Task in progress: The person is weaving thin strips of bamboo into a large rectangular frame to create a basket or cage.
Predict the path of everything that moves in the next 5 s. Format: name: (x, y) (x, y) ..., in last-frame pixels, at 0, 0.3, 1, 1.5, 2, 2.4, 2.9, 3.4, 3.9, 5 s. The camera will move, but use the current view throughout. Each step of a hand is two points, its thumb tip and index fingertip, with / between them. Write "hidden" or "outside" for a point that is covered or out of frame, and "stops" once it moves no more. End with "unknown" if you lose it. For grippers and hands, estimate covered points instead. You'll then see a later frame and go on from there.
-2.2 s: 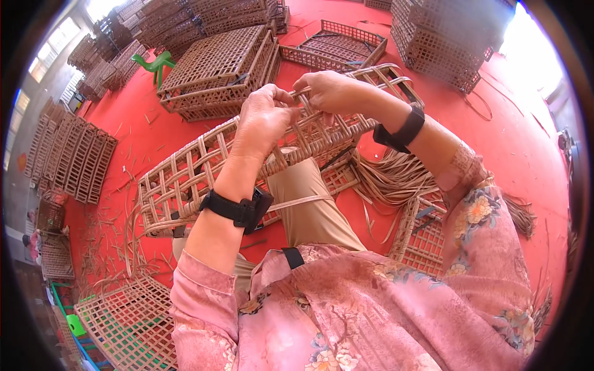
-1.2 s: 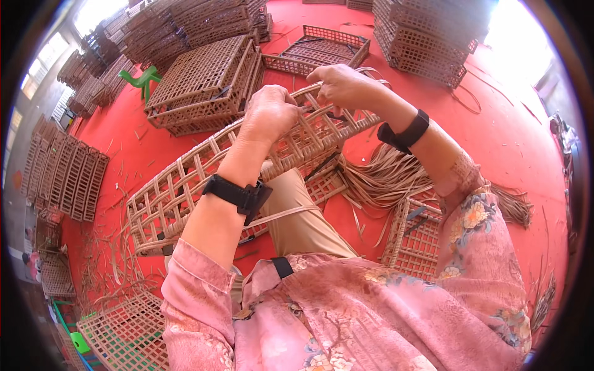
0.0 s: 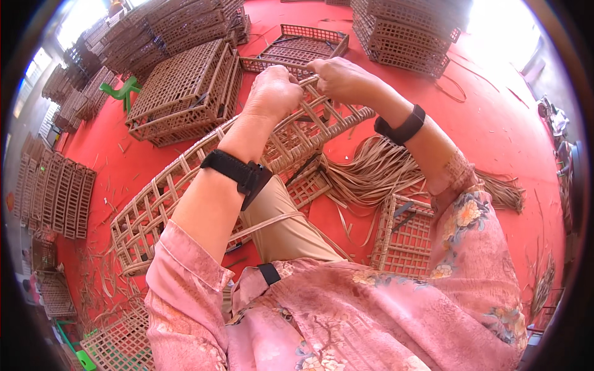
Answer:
woven rectangular basket frame: (265, 158) (267, 154) (270, 153) (284, 136) (290, 139) (295, 136) (220, 157) (222, 173) (248, 162) (221, 180)
thin bamboo strip: (307, 82) (305, 82) (340, 70) (336, 70) (334, 70) (337, 71) (359, 78) (349, 76) (234, 149) (207, 167)
left hand: (293, 91)/(294, 88) (302, 94)/(296, 91) (314, 70)/(312, 72) (329, 66)/(329, 70) (324, 79)/(322, 87) (328, 81)/(326, 87) (350, 89)/(341, 82) (348, 125)/(335, 118) (111, 252)/(107, 258) (115, 237)/(116, 234)
right hand: (321, 80)/(310, 69) (316, 90)/(306, 79) (361, 48)/(356, 34) (340, 81)/(342, 65) (345, 77)/(344, 61) (343, 77)/(346, 63) (357, 73)/(352, 81) (371, 60)/(366, 64) (404, 56)/(398, 57) (403, 52)/(401, 54)

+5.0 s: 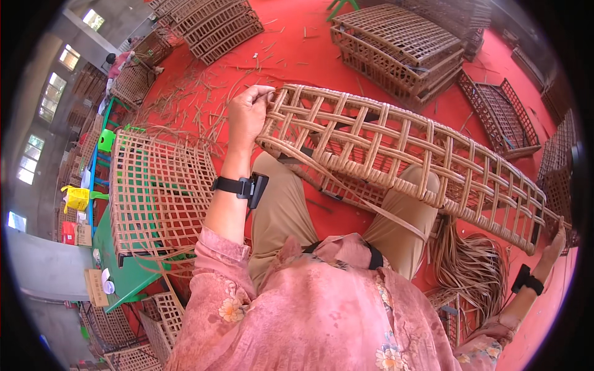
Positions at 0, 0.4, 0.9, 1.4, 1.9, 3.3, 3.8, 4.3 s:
woven rectangular basket frame: (404, 153) (418, 149) (437, 151) (325, 131) (325, 125) (308, 120) (309, 120) (313, 119)
thin bamboo strip: (404, 132) (410, 127) (404, 119) (281, 93) (278, 93) (290, 92) (292, 88) (297, 88)
left hand: (270, 93)/(273, 91) (262, 94)/(265, 88) (240, 103)/(251, 106) (250, 109)/(262, 107) (263, 108)/(268, 112) (292, 100)/(302, 110) (292, 96)/(300, 105) (296, 87)/(290, 101)

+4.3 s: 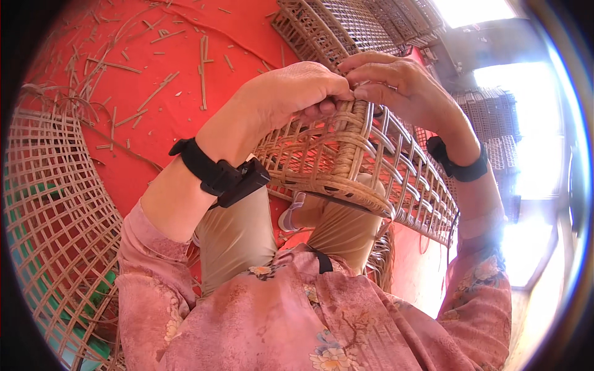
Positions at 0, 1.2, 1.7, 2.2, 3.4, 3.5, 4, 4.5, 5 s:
woven rectangular basket frame: (376, 156) (366, 159) (371, 161) (374, 165) (357, 141) (357, 139) (337, 152) (335, 153) (350, 165)
thin bamboo strip: (353, 91) (338, 100) (345, 118) (326, 159) (346, 168) (346, 169) (335, 180) (353, 177) (347, 161)
left hand: (353, 90)/(333, 102) (343, 121)/(334, 134) (339, 122)/(332, 136) (312, 191)/(310, 195) (338, 181)/(341, 181) (337, 180)/(338, 181) (314, 186)/(314, 185) (340, 191)/(338, 202) (323, 193)/(320, 204)
right hand: (361, 90)/(353, 81) (361, 93)/(356, 88) (361, 92)/(350, 84) (364, 104)/(342, 78) (363, 220)/(377, 219) (365, 219)/(378, 217) (371, 202)/(376, 184) (361, 201)/(370, 172) (377, 150)/(373, 141)

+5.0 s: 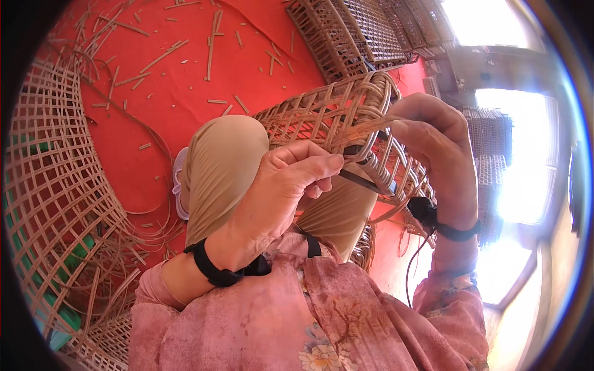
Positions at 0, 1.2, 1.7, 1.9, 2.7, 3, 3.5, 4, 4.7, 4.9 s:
woven rectangular basket frame: (367, 134) (393, 155) (401, 158) (426, 197) (409, 219) (412, 219) (378, 183) (395, 194) (368, 180) (370, 174)
thin bamboo strip: (364, 130) (366, 158) (358, 160) (352, 179) (368, 243) (369, 247) hidden hidden hidden hidden
left hand: (335, 160)/(330, 170) (326, 161)/(318, 178) (319, 143)/(312, 149) (322, 143)/(316, 143) (315, 211)/(311, 212) (324, 163)/(324, 163) (301, 148)/(303, 142) (254, 120)/(254, 109) (326, 150)/(329, 142) (325, 147)/(324, 141)
right hand: (394, 122)/(390, 115) (406, 165)/(413, 147) (400, 171)/(406, 150) (388, 194)/(398, 174) (394, 246)/(401, 228) (399, 254)/(403, 237) (432, 221)/(432, 215) (443, 195)/(436, 199) (447, 193)/(444, 187) (449, 192)/(447, 190)

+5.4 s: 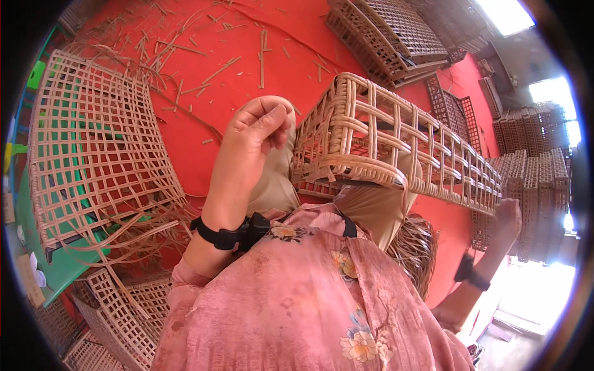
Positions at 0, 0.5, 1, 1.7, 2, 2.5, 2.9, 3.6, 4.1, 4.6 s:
woven rectangular basket frame: (404, 144) (398, 148) (407, 151) (419, 153) (419, 153) (419, 153) (419, 153) (419, 153) (422, 145) (428, 148)
long bamboo strip: (401, 178) (406, 192) (432, 193) (465, 242) (440, 119) (314, 61) (377, 84) (288, 104) (320, 134) (336, 145)
left hand: (279, 106)/(286, 112) (307, 161)/(312, 178) (329, 139)/(334, 131) (449, 229)/(440, 214) (333, 36)/(342, 81) (118, 89)/(146, 90) (88, 116)/(81, 94) (245, 102)/(249, 104) (297, 124)/(272, 142) (316, 140)/(296, 150)
right hand: (516, 205)/(505, 201) (422, 218)/(384, 202) (463, 217)/(444, 212) (506, 253)/(503, 246) (538, 265)/(539, 257) (549, 184)/(556, 157) (273, 120)/(266, 133) (316, 190)/(313, 168) (372, 155)/(366, 146) (370, 153)/(366, 143)

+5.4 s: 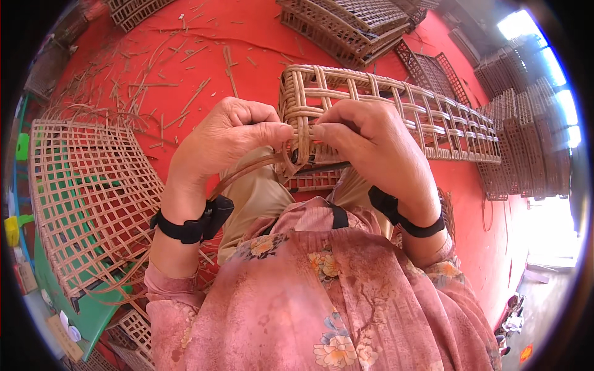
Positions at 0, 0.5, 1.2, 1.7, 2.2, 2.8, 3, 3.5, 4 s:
woven rectangular basket frame: (394, 113) (392, 117) (405, 113) (419, 121) (415, 118) (417, 120) (410, 116) (435, 130) (426, 125)
long bamboo strip: (255, 165) (357, 126) (340, 137) (404, 131) (388, 133) (387, 133) (381, 134) (438, 133) (416, 132)
left hand: (288, 134)/(285, 144) (332, 95)/(329, 90) (327, 128)/(331, 116) (375, 124)/(369, 112) (370, 120)/(364, 108) (372, 111)/(378, 104) (368, 117)/(374, 107) (428, 127)/(430, 113) (415, 134)/(417, 119)
right hand: (327, 127)/(328, 130) (404, 120)/(401, 128) (367, 143)/(363, 136) (439, 127)/(435, 133) (416, 129)/(401, 126) (409, 150)/(404, 141) (402, 151)/(404, 149) (456, 139)/(448, 140) (425, 144)/(415, 141)

